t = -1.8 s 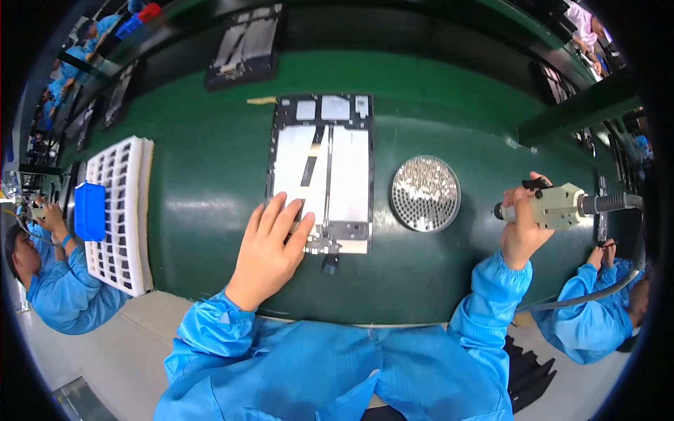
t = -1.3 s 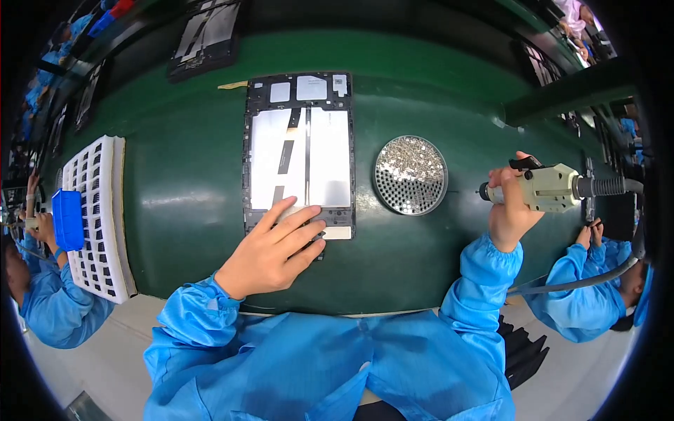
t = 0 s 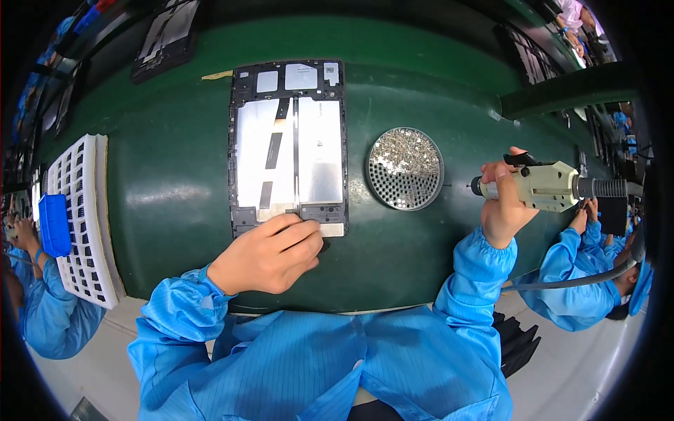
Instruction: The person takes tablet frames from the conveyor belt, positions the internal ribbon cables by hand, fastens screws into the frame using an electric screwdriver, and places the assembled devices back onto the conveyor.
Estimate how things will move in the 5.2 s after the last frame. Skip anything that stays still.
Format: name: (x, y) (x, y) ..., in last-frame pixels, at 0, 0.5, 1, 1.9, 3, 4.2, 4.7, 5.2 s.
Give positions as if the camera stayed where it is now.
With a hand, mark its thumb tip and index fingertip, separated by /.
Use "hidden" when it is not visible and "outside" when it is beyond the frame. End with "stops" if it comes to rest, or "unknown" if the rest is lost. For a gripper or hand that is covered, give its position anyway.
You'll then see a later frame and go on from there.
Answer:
beige electric screwdriver: (546, 186) (545, 185) (555, 197) (459, 257) (511, 218) (511, 198) (497, 234) (424, 241)
black tablet frame with silver panel: (289, 148) (287, 146) (283, 144) (288, 135) (292, 130) (301, 131) (303, 133) (311, 138)
left hand: (311, 256)/(312, 246) (319, 241)/(320, 229) (324, 246)/(323, 237) (326, 237)/(341, 220) (312, 237)/(335, 193) (329, 240)/(340, 227) (329, 242)/(337, 230) (338, 240)/(343, 231)
right hand: (501, 167)/(514, 148) (500, 166)/(512, 148) (509, 173)/(520, 151) (390, 250)/(415, 210) (475, 208)/(506, 156) (456, 192)/(470, 165) (460, 245)/(480, 206) (369, 260)/(394, 220)

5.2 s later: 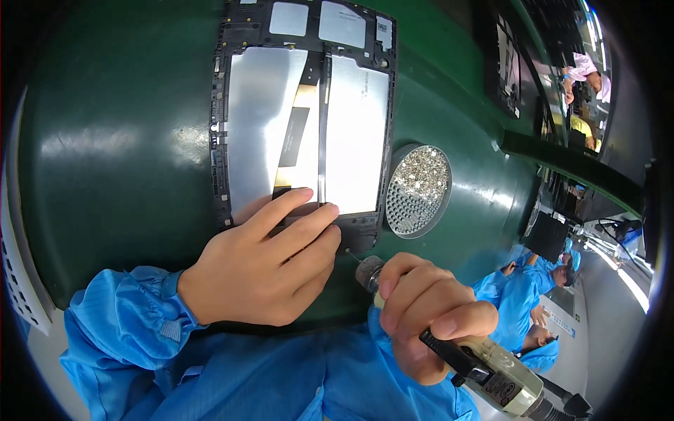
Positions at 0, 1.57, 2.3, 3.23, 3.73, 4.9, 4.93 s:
beige electric screwdriver: (490, 370) (539, 264) (513, 227) (513, 178) (515, 206) (532, 245) (531, 245)
black tablet frame with silver panel: (305, 124) (350, 157) hidden hidden hidden hidden hidden
black tablet frame with silver panel: (508, 68) (508, 68) (508, 68) (507, 82) (370, 170) (303, 141) (302, 140)
left hand: (313, 268)/(321, 259) (291, 263)/(304, 255) (395, 37)/(416, 11) (303, 47)/(388, 23) (212, 231)/(251, 188) (295, 249)/(304, 241) (294, 251)/(302, 242)
right hand: (411, 364)/(449, 324) (510, 238)/(536, 210) (487, 210)/(506, 195) (488, 202)/(504, 184) (488, 198)/(502, 184) (499, 216)/(521, 195) (500, 216)/(521, 195)

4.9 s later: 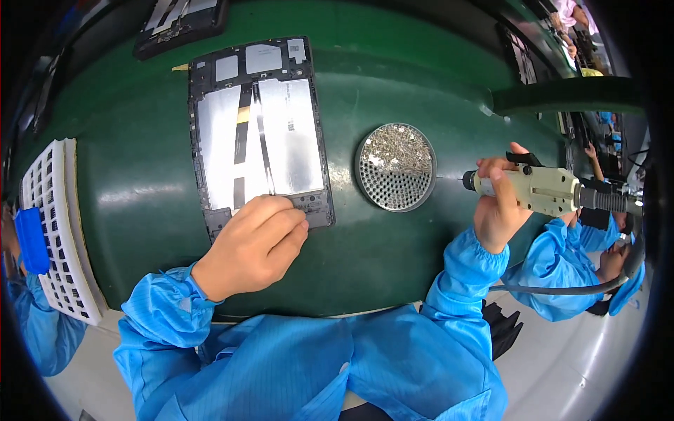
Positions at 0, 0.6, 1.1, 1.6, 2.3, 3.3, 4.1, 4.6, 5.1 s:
beige electric screwdriver: (542, 189) (535, 205) (534, 221) (531, 217) (516, 220) (453, 250) (512, 218) (506, 208) (508, 218)
black tablet frame with silver panel: (259, 137) (261, 128) (271, 125) (276, 118) (272, 119) (266, 127) stops
left hand: (299, 238)/(301, 227) (296, 240)/(301, 227) (306, 238)/(314, 222) (308, 234)/(330, 220) (310, 234)/(330, 219) (321, 233)/(329, 218) (315, 231)/(330, 217) (310, 232)/(329, 217) (308, 235)/(313, 225)
right hand: (495, 169)/(514, 142) (483, 185)/(508, 149) (477, 205)/(504, 164) (474, 209)/(493, 170) (465, 217)/(487, 170) (380, 251)/(422, 211) (459, 217)/(487, 174) (445, 202)/(471, 166) (454, 212)/(481, 171)

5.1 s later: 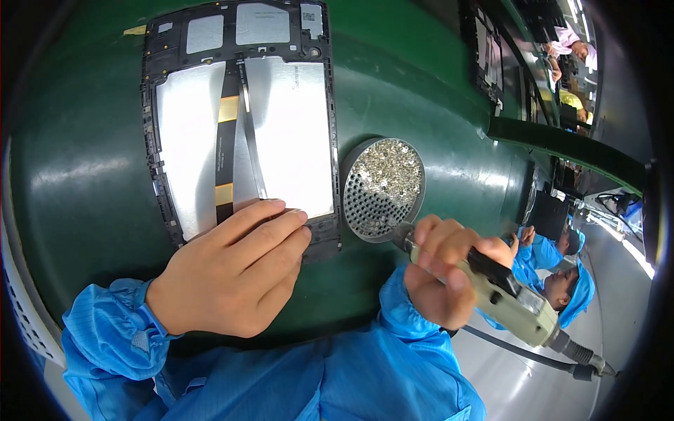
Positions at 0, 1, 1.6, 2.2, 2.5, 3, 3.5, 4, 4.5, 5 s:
beige electric screwdriver: (508, 300) (447, 395) (498, 293) (511, 264) (509, 253) (502, 238) (505, 246) (516, 249) (517, 255) (518, 256)
black tablet frame with silver panel: (242, 133) (220, 140) (255, 155) (249, 144) outside outside stops
black tablet frame with silver panel: (488, 55) (488, 55) (488, 55) (488, 55) (488, 55) (521, 48) (551, 93) (271, 216) (256, 183) (250, 162)
left hand: (284, 267)/(290, 257) (282, 271)/(287, 257) (271, 256)/(277, 252) (269, 257)/(274, 247) (235, 46)/(249, 23) (426, 57)/(440, 26) (369, 58)/(407, 37) (224, 266)/(237, 228) (259, 282)/(275, 268) (278, 261)/(294, 244)
right hand: (458, 281)/(492, 241) (338, 341)/(381, 329) (450, 262)/(489, 248) (480, 237)/(505, 219) (482, 229)/(506, 215) (482, 216)/(504, 207) (486, 224)/(505, 214) stops

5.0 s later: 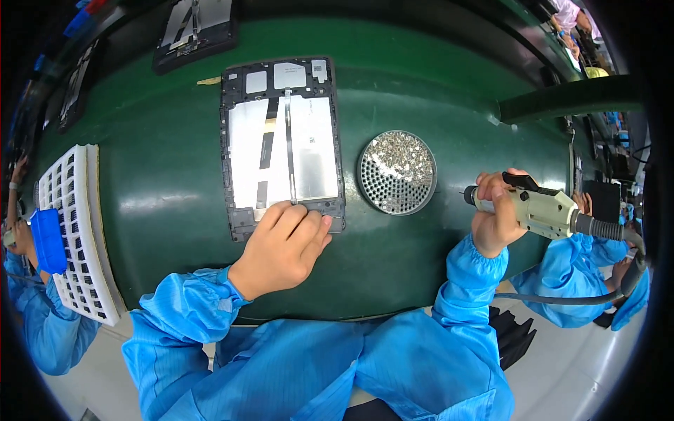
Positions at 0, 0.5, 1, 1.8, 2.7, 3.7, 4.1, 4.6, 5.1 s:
beige electric screwdriver: (541, 212) (537, 250) (496, 218) (469, 252) (435, 245) (463, 223) (483, 233) (402, 243) (396, 251)
black tablet frame with silver panel: (281, 147) (280, 140) (284, 132) (281, 135) (284, 137) (278, 133) stops
left hand: (320, 241)/(328, 220) (313, 239)/(327, 223) (322, 230)/(340, 217) (325, 228)/(338, 215) (334, 228)/(342, 214) (322, 230)/(335, 216) (318, 233)/(328, 220) (322, 225)/(323, 216) (316, 232)/(316, 223)
right hand: (498, 187)/(515, 168) (490, 231)/(517, 193) (429, 220)/(447, 175) (409, 249)/(445, 204) (374, 237)/(390, 200) (406, 225)/(424, 180) (425, 231)/(452, 187) (350, 244)/(369, 198) (341, 242)/(354, 211)

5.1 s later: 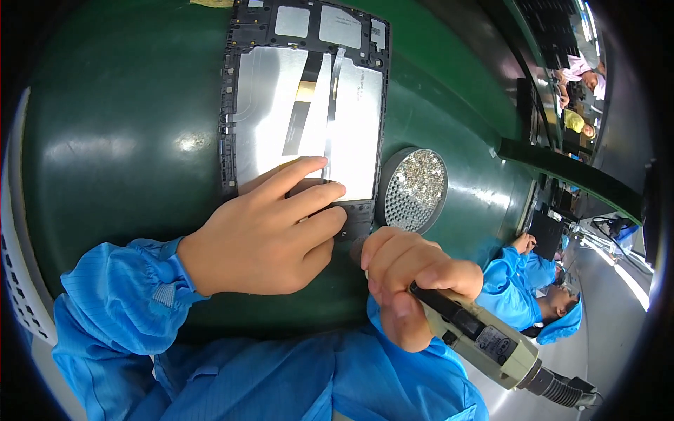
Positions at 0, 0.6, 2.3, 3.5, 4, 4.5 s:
beige electric screwdriver: (479, 336) (492, 272) (494, 214) (520, 220) (510, 261) (505, 253)
black tablet frame with silver panel: (304, 116) (347, 133) (335, 141) outside stops
left hand: (314, 245)/(317, 236) (298, 234)/(323, 224) (281, 216)/(312, 198) (317, 58)/(331, 24) (324, 60)/(334, 29) (327, 61)/(337, 29)
right hand: (389, 295)/(433, 279) (457, 243)/(483, 230) (468, 198)/(489, 190) (501, 210)/(514, 195) (464, 238)/(491, 218) (458, 232)/(480, 213)

